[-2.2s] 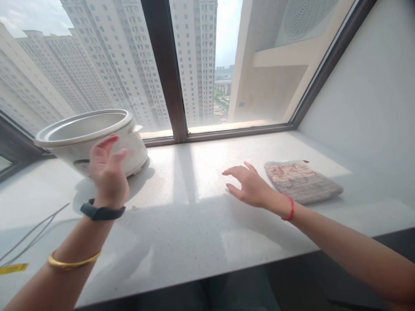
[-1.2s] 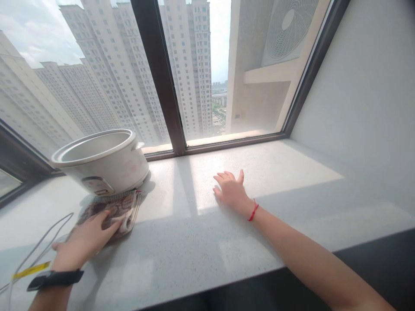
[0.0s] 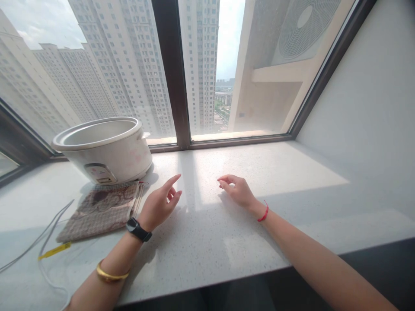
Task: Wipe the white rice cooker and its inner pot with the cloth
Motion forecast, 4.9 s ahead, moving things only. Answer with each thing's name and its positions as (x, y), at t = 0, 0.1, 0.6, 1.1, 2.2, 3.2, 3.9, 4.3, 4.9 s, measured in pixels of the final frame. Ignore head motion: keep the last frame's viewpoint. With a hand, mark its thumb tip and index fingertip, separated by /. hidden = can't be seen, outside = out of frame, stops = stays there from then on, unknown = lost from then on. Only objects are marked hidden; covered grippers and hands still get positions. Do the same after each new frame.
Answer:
left hand: (179, 192)/(180, 176) (179, 193)/(181, 177) (181, 194)/(184, 182) (182, 196)/(187, 187) (183, 198)/(188, 191) (184, 199)/(188, 195) (184, 199)/(188, 195) unknown
right hand: (222, 182)/(218, 183) (221, 183)/(217, 184) (220, 183)/(217, 184) (221, 183)/(218, 184) (221, 183)/(217, 184) (222, 183)/(218, 184) (221, 182)/(220, 186) (222, 182)/(224, 167) (221, 184)/(218, 179)

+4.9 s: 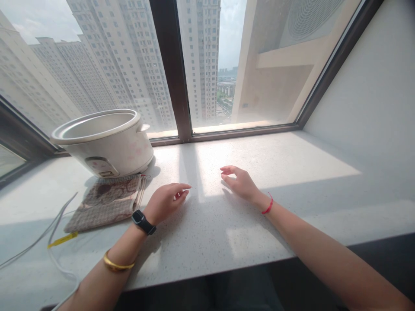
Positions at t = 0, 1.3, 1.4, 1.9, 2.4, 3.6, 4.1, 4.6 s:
white rice cooker body: (107, 149) (107, 149) (107, 149) (107, 149) (107, 149) (108, 148) (111, 147) (182, 139)
metal inner pot: (97, 127) (97, 127) (97, 127) (97, 127) (97, 127) (98, 127) (100, 125) (178, 115)
left hand: (185, 192)/(190, 189) (186, 193)/(190, 189) (186, 192)/(190, 189) (185, 193)/(190, 189) (185, 193)/(190, 189) (54, 127)/(71, 136) (48, 122)/(58, 118) (124, 120)/(127, 112)
right hand: (223, 176)/(220, 171) (223, 176)/(219, 176) (223, 176)/(219, 177) (222, 177)/(219, 177) (222, 177)/(219, 177) (136, 124)/(161, 120) (130, 114)/(161, 115) (208, 106)/(226, 106)

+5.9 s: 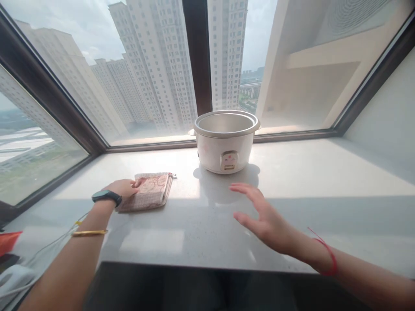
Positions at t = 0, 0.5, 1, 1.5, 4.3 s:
pinkish checked cloth: hidden (214, 204) (277, 192) (276, 192) (318, 191)
metal inner pot: (226, 124) (226, 124) (226, 124) (226, 124) (198, 164)
right hand: (237, 205)/(231, 183) (212, 233)/(201, 209) (273, 207)/(265, 192) (274, 207)/(266, 192) (338, 191)/(333, 172)

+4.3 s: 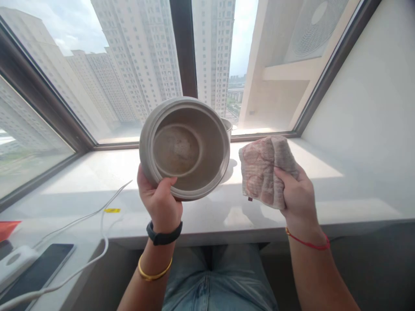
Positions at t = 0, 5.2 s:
pinkish checked cloth: (267, 171) (210, 201)
metal inner pot: (185, 149) (213, 183)
left hand: (171, 177)/(143, 152) (190, 205)/(181, 179)
right hand: (275, 168)/(276, 158) (192, 209)/(181, 200)

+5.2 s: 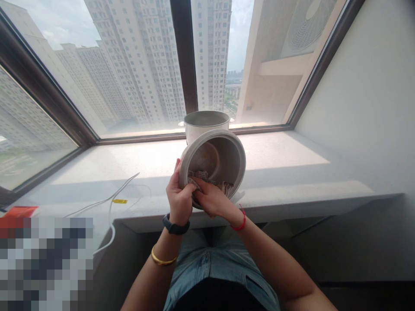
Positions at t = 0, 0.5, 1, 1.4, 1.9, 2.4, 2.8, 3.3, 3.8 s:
pinkish checked cloth: (211, 182) (216, 181) (220, 180) (220, 183) (219, 184) (215, 182) (222, 172) (224, 177) (226, 178)
metal inner pot: (213, 166) (206, 177) (211, 169) (210, 171) (208, 171) (206, 171) (206, 171) (210, 173) (213, 174)
left hand: (193, 184)/(185, 162) (183, 176)/(185, 152) (190, 158)/(200, 137) (191, 157)/(203, 138) (177, 180)/(160, 168) (188, 189)/(181, 184) (180, 174)/(187, 150) (185, 166)/(197, 145) (193, 160)/(202, 143)
right hand: (194, 189)/(185, 182) (217, 216)/(202, 193) (221, 205)/(204, 188) (218, 208)/(206, 193) (211, 210)/(201, 194) (211, 213)/(199, 193) (227, 191)/(212, 185) (222, 194)/(214, 190) (226, 199)/(217, 193)

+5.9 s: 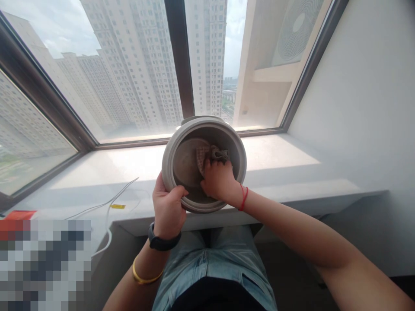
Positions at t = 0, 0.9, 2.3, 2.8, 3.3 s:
pinkish checked cloth: (211, 159) (258, 166) (245, 168) (230, 130) (227, 174)
metal inner pot: (204, 164) (208, 163) (206, 162) (208, 173) (189, 154)
left hand: (186, 188)/(176, 171) (186, 185)/(174, 169) (211, 191)/(209, 196) (190, 187)/(185, 201) (186, 168)/(189, 167)
right hand: (203, 179)/(206, 161) (244, 169)/(248, 162) (230, 185)/(231, 167) (233, 132)/(226, 137) (216, 180)/(223, 163)

